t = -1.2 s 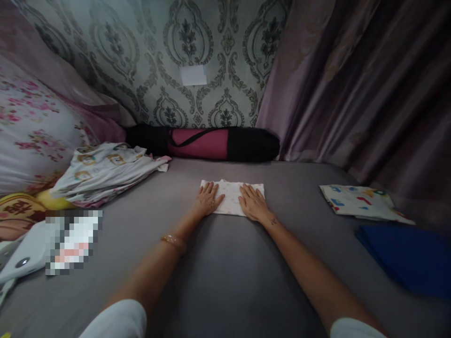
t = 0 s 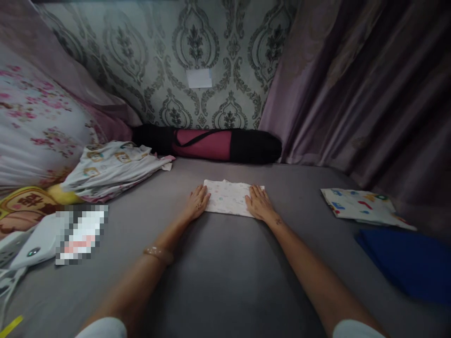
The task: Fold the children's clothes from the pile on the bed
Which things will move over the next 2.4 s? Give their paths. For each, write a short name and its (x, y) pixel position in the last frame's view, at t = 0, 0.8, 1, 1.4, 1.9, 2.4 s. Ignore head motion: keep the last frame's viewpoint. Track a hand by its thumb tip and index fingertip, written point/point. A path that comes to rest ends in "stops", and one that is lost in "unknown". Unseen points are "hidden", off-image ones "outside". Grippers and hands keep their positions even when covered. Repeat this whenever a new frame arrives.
left hand: (208, 195)/(206, 188) (204, 194)/(204, 188) (204, 194)/(204, 188) (204, 194)/(205, 189) (203, 194)/(205, 189) (198, 190)/(201, 186)
right hand: (247, 197)/(251, 188) (232, 192)/(234, 183) (232, 176)/(235, 166) (220, 195)/(222, 186) (223, 156)/(227, 145) (204, 194)/(205, 185)

